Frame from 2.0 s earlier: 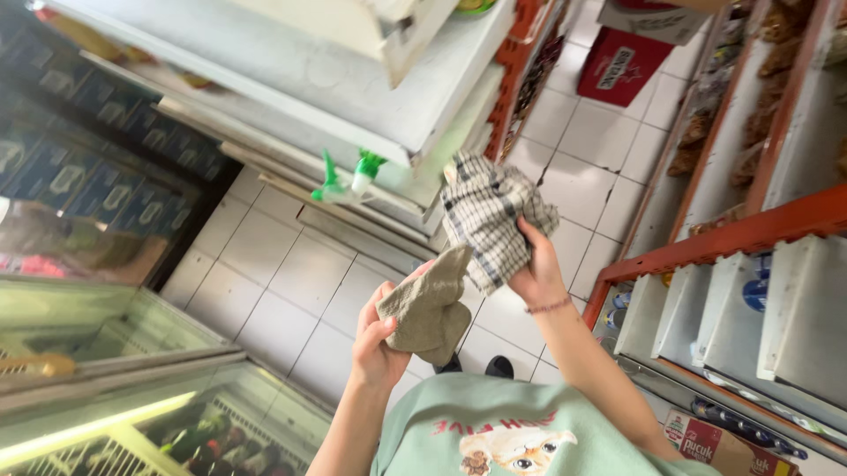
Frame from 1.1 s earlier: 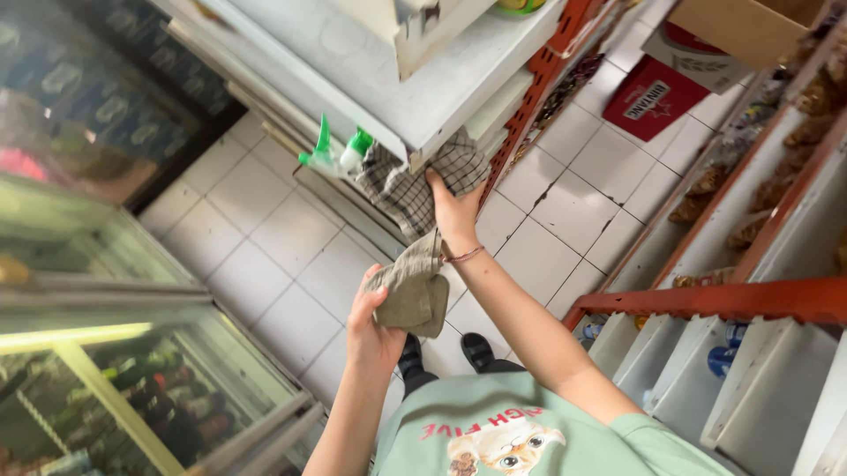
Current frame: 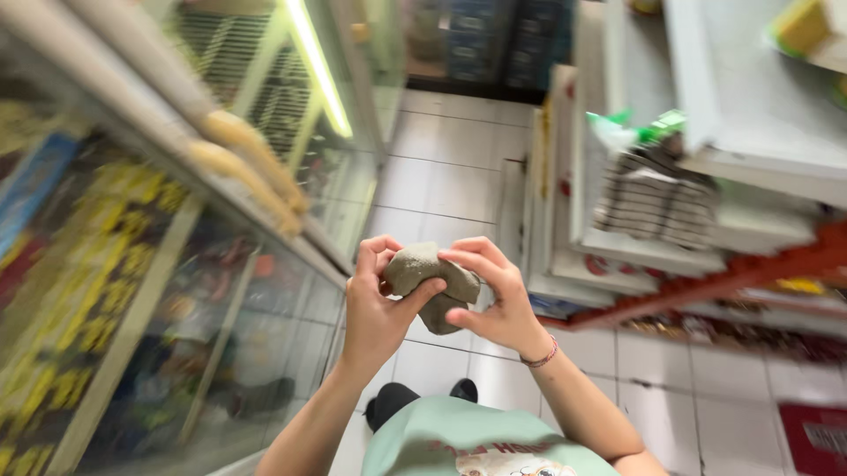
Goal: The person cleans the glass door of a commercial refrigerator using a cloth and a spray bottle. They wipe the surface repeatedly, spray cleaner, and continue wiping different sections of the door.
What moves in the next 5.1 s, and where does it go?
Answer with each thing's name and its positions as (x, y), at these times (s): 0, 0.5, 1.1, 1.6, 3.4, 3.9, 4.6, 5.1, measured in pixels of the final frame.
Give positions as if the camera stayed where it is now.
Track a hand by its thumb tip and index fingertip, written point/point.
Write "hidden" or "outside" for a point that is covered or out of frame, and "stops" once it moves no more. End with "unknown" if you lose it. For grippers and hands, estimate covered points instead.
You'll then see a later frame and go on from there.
olive-brown cloth: (431, 282) (67, 391) outside hidden hidden hidden hidden hidden
left hand: (442, 278)/(403, 245) (6, 418)/outside outside unknown
right hand: (443, 314)/(444, 257) (112, 273)/(92, 276) outside unknown

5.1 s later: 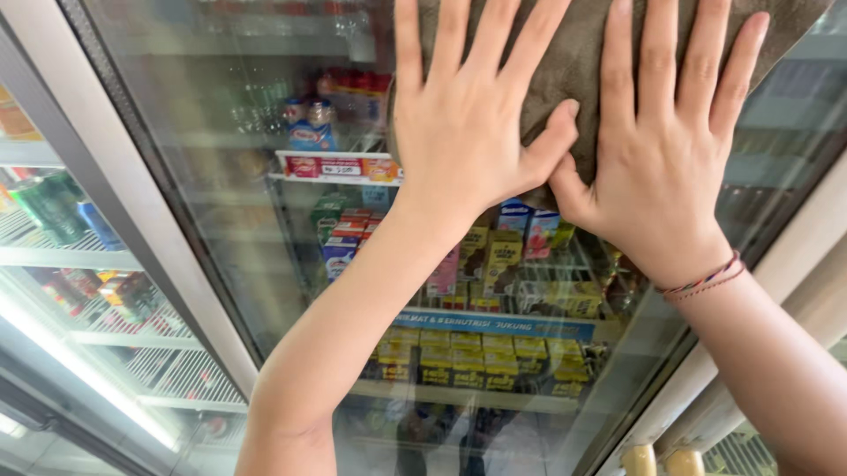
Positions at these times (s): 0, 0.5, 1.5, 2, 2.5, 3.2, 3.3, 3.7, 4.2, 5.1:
olive-brown cloth: (576, 73) (400, 98) (294, 156) (354, 347) (394, 266) (482, 243) (490, 240) (481, 379) (592, 280) (642, 289)
left hand: (556, 125)/(560, 3) (380, 128)/(367, 56) (283, 177)/(289, 154) (355, 366)/(349, 340) (381, 261)/(374, 233) (465, 272)/(461, 242) (479, 263)/(471, 234) (476, 397)/(472, 372) (571, 298)/(580, 271) (622, 298)/(628, 272)
right hand: (565, 152)/(625, 47) (413, 169)/(425, 86) (293, 166)/(303, 123) (357, 361)/(358, 339) (407, 265)/(413, 243) (490, 267)/(496, 230) (492, 264)/(507, 230) (488, 394)/(486, 373) (593, 309)/(606, 273) (653, 311)/(660, 281)

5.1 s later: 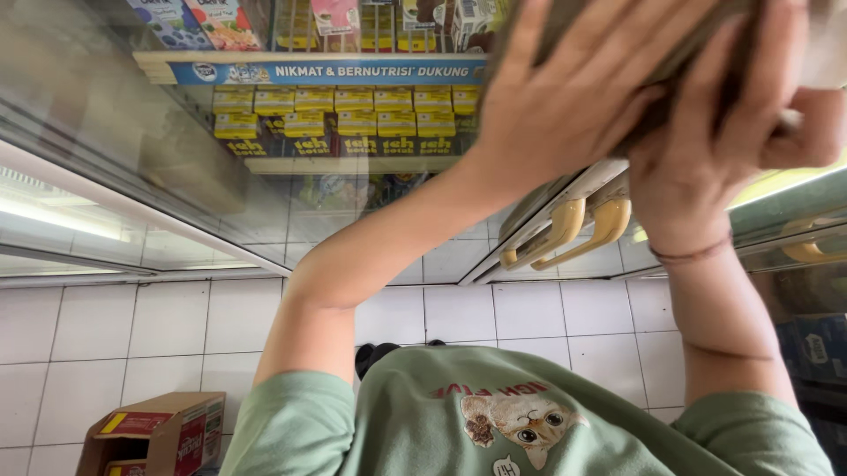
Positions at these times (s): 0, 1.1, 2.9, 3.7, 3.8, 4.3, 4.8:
olive-brown cloth: (668, 73) (406, 188) (287, 142) (353, 232) (356, 240) (379, 281) (382, 294)
left hand: (627, 96)/(651, 36) (420, 204)/(418, 181) (274, 142)/(265, 121) (347, 245)/(336, 227) (353, 255)/(343, 242) (386, 287)/(353, 280) (427, 293)/(386, 263)
right hand: (672, 115)/(711, 54) (427, 218)/(432, 188) (299, 150)/(286, 114) (370, 250)/(358, 234) (374, 256)/(365, 241) (403, 298)/(393, 286) (480, 325)/(482, 319)

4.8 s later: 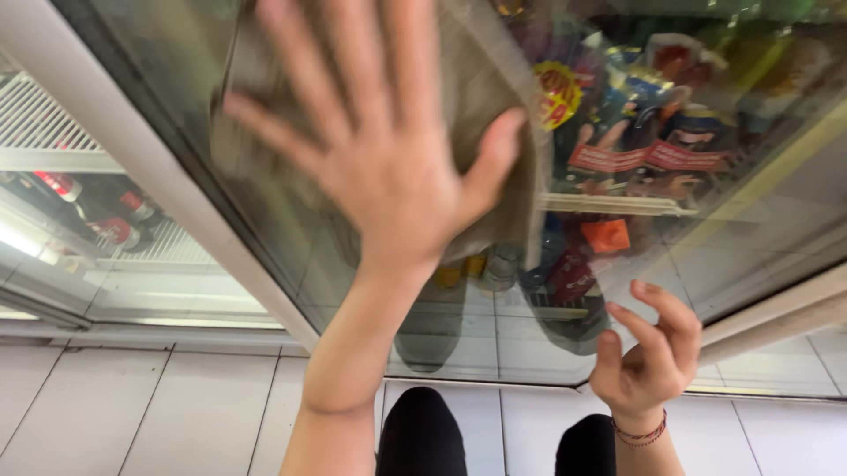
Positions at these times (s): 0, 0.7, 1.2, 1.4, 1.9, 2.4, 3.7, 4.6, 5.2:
olive-brown cloth: (397, 119) (550, 306) outside outside (772, 310) (553, 335) (457, 227) (402, 310) (379, 345)
left hand: (511, 116)/(418, 6) (624, 316)/(651, 275) outside outside (784, 325)/outside (574, 338)/(612, 330) (494, 221)/(430, 189) unknown
right hand: (607, 324)/(613, 308) (821, 380)/(823, 368) (837, 398)/(846, 383) (840, 398)/outside (758, 403)/(761, 391) (681, 382)/(679, 370) (528, 337)/(523, 326) (455, 363)/(445, 353) (433, 360)/(423, 349)

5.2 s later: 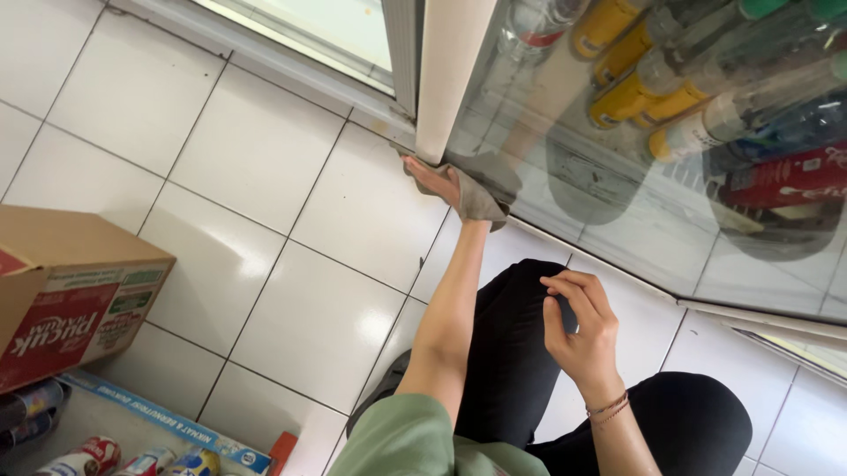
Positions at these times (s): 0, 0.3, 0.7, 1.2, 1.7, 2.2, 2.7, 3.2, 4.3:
olive-brown cloth: (466, 193) (519, 90) (541, 205) (556, 225) (590, 200) outside (740, 250) (622, 241) outside
left hand: (454, 166)/(410, 157) (608, 128)/(639, 91) (614, 241)/(658, 242) (607, 240)/(681, 266) (655, 219)/(737, 258) outside (843, 304)/outside (655, 302)/(675, 294) outside
right hand: (551, 296)/(547, 280) (575, 310)/(572, 293) (585, 333)/(583, 317) (634, 339)/(639, 322) (835, 360)/outside outside outside outside outside

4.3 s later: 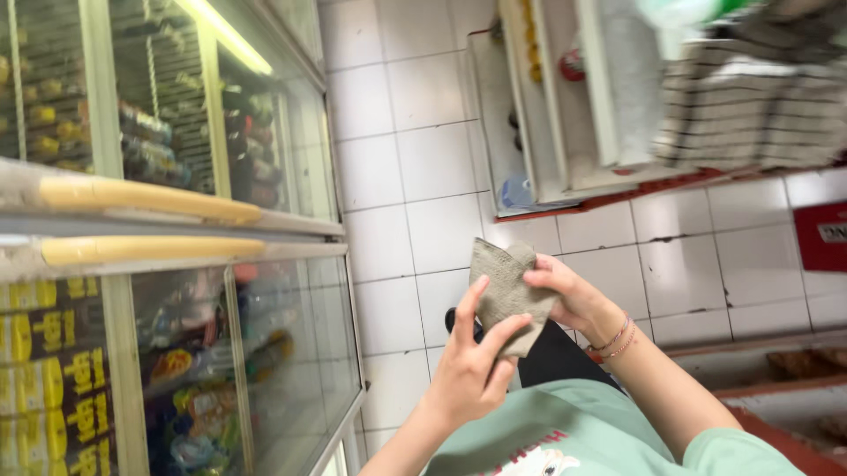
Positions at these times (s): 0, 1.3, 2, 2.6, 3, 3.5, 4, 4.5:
olive-brown cloth: (512, 294) (664, 175) (666, 120) (707, 85) (707, 85) (707, 85) (707, 85) hidden
checkered cloth: (748, 106) (600, 232) (413, 317) (605, 198) (643, 306) (525, 419) outside outside
left hand: (508, 356)/(526, 319) (473, 253)/(497, 206) (230, 440)/(192, 336) (520, 218)/(516, 200) (537, 332)/(545, 280) (357, 362)/(429, 315) outside outside
right hand: (528, 271)/(499, 258) (770, 205)/(757, 183) (728, 140)/(733, 130) (741, 146)/(752, 132) (620, 277)/(642, 193) (524, 358)/(494, 328) outside/(312, 462) (240, 445)/(206, 425)

